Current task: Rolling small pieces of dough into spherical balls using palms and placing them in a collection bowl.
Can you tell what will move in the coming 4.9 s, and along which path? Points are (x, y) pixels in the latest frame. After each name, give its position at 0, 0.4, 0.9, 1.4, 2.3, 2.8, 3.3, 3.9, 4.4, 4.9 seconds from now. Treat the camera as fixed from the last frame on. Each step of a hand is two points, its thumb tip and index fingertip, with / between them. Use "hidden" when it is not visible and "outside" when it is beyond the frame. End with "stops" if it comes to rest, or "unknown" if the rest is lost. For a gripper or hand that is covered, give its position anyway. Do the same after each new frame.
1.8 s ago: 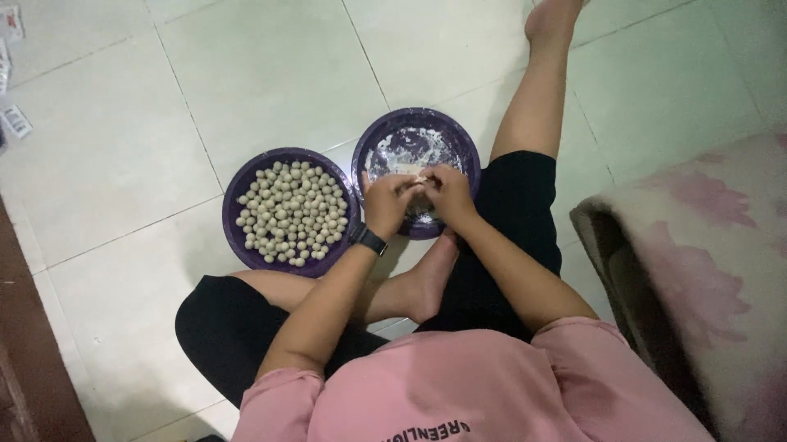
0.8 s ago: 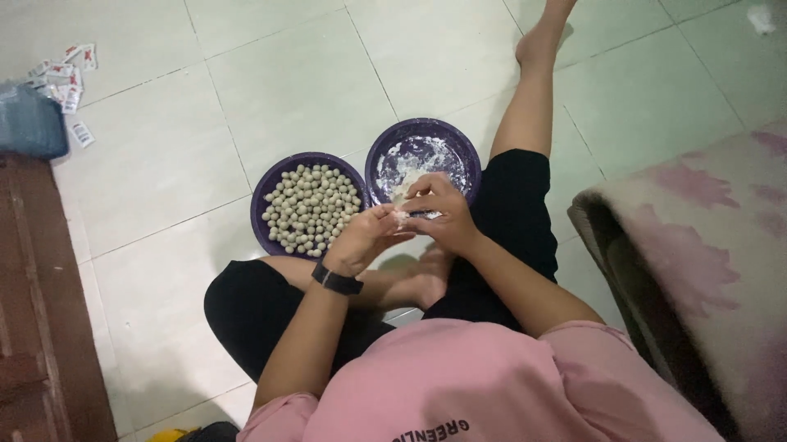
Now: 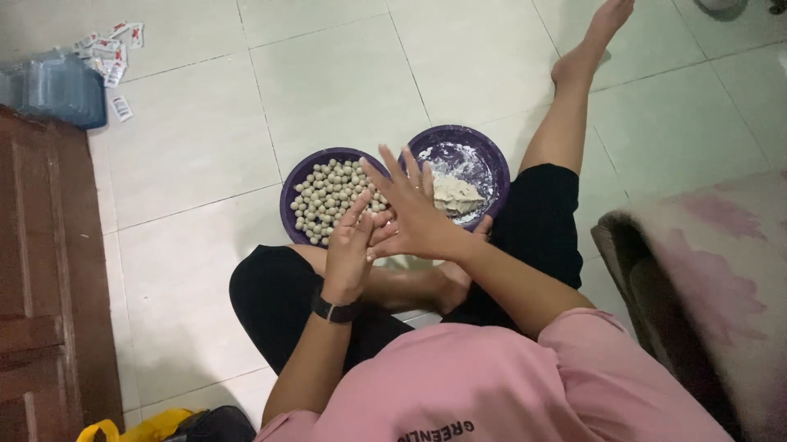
small piece of dough: (370, 222) (322, 232) (325, 171) hidden hidden (364, 180) (352, 199) (353, 194) (360, 180) (352, 195)
left hand: (367, 213)/(362, 191) (291, 195)/(309, 178) (289, 130)/(307, 107) (299, 144)/(307, 120) (291, 172)/(291, 137) (328, 186)/(307, 132) (306, 199)/(287, 140) (307, 199)/(295, 128) (314, 204)/(304, 127) (300, 208)/(300, 127)
right hand: (372, 263)/(365, 162) (355, 196)/(362, 188) (324, 172)/(329, 168) (328, 146)/(321, 115) (366, 151)/(341, 101) (377, 162)/(344, 111) (378, 167)/(350, 108) (382, 162)/(354, 108) (386, 148)/(359, 96) unknown

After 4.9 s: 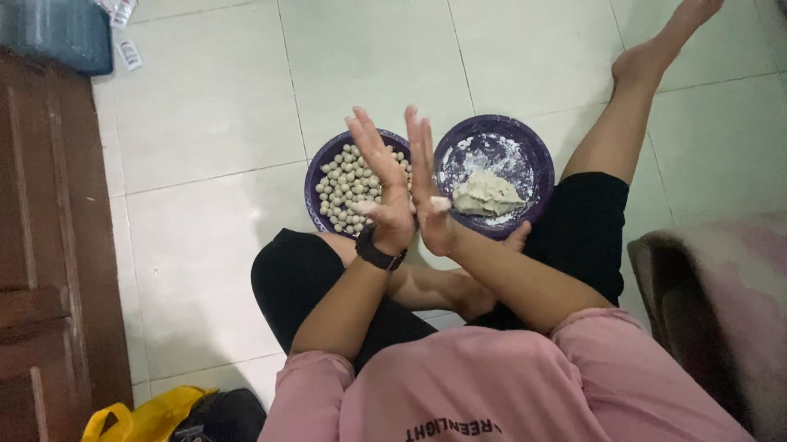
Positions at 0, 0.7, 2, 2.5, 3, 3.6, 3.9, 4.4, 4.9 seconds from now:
small piece of dough: (413, 206) (415, 208) (424, 217) (433, 192) (424, 209) (427, 207) (429, 206) (435, 202) (432, 214)
left hand: (354, 216)/(359, 120) (372, 213)/(360, 123) (388, 219)/(371, 130) (389, 217)/(385, 124) (372, 218)/(367, 126) (386, 219)/(372, 123) (371, 221)/(383, 131) (394, 233)/(379, 131) (382, 227)/(377, 126)

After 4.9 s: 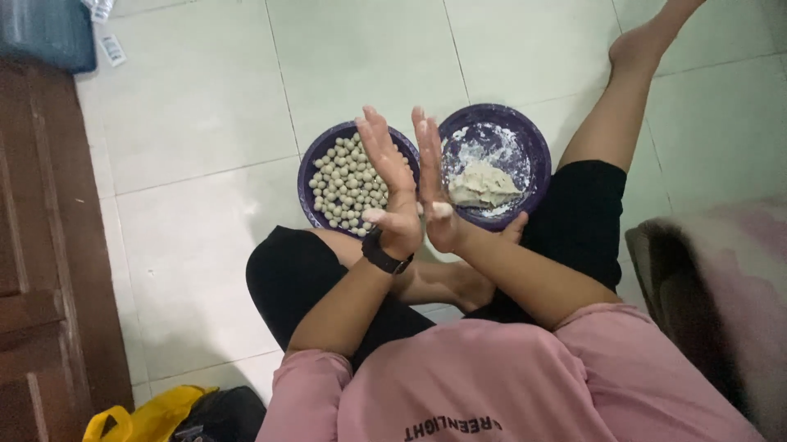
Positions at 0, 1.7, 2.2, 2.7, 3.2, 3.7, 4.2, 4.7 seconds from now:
small piece of dough: (419, 209) (449, 233) (472, 238) (457, 239) (452, 256) (454, 254) (458, 256) (457, 265)
left hand: (369, 223)/(361, 121) (398, 240)/(407, 143) (413, 248)/(428, 147) (399, 259)/(407, 140) (412, 247)/(419, 151) (401, 260)/(412, 160) (404, 278)/(414, 170) (404, 274)/(408, 171)
right hand: (455, 185)/(440, 97) (516, 217)/(492, 149) (532, 261)/(532, 138) unknown

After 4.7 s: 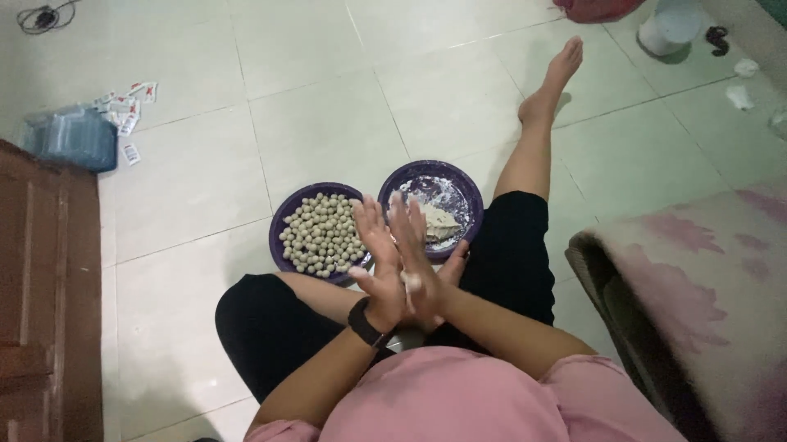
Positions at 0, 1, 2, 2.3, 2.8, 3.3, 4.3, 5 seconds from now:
small piece of dough: (405, 277) (406, 271) (396, 240) (391, 239) (381, 237) (372, 235) hidden hidden
left hand: (356, 284)/(359, 205) (352, 277)/(354, 196) (341, 253)/(346, 175) (342, 247)/(351, 177) (330, 246)/(336, 179) (334, 248)/(334, 179) (316, 250)/(321, 179) (309, 248)/(316, 183)

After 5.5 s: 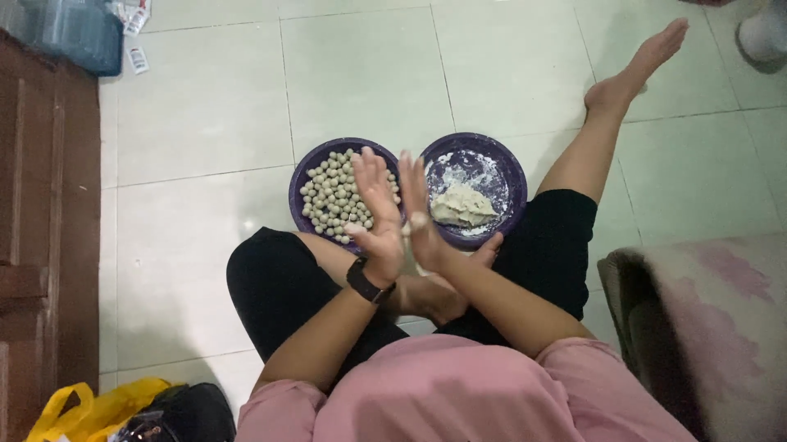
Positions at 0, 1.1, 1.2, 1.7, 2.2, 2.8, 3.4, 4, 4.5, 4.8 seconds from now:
large lump of pale dough: (462, 206) (462, 206) (462, 206) (462, 206) (462, 206) (466, 210) (463, 207) (470, 192) stops
small piece of dough: (406, 230) (364, 180) (356, 178) (328, 161) hidden hidden hidden hidden hidden hidden
left hand: (345, 238)/(356, 158) (314, 181)/(327, 126) (308, 176)/(322, 123) (275, 153)/(294, 116) (317, 142)/(308, 131) (449, 201)/(445, 189) (453, 215)/(448, 195) (454, 198)/(460, 187) (452, 196)/(454, 191) (457, 189)/(454, 189)
right hand: (420, 236)/(400, 145) (385, 147)/(367, 106) (374, 143)/(357, 105) (335, 121)/(330, 95) (371, 149)/(371, 144) (482, 201)/(484, 187) (463, 222)/(468, 201) (472, 209)/(469, 192) (469, 206)/(467, 188) (472, 200)/(470, 188)

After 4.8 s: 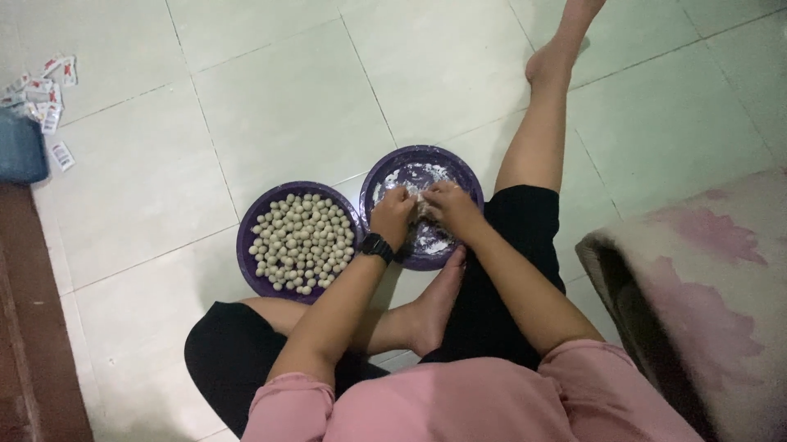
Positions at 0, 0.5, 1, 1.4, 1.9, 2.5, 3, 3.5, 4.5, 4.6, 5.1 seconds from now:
large lump of pale dough: (422, 207) (424, 210) (427, 209) (423, 213) (423, 214) (421, 220) (424, 226) (423, 212) (452, 208) stops
small piece of dough: hidden hidden hidden hidden (419, 203) (412, 208) (411, 213) (396, 212) (403, 236) (399, 246) (349, 260)
left hand: (412, 203)/(410, 204) (417, 209)/(414, 211) (418, 215)/(415, 211) (420, 215)/(416, 213) (414, 209)/(413, 198) (418, 212)/(410, 204) (413, 218)/(407, 212) (417, 213)/(407, 209) (394, 191)/(422, 189) (393, 201)/(412, 196) (322, 208)/(333, 185)
right hand: (429, 211)/(425, 199) (427, 205)/(428, 206) (429, 212)/(428, 207) (428, 209)/(427, 208) (426, 205)/(423, 199) (422, 209)/(418, 199) (418, 214)/(415, 208) (429, 206)/(433, 195) (399, 243)/(408, 234) (395, 248)/(402, 241) (343, 264)/(344, 260)

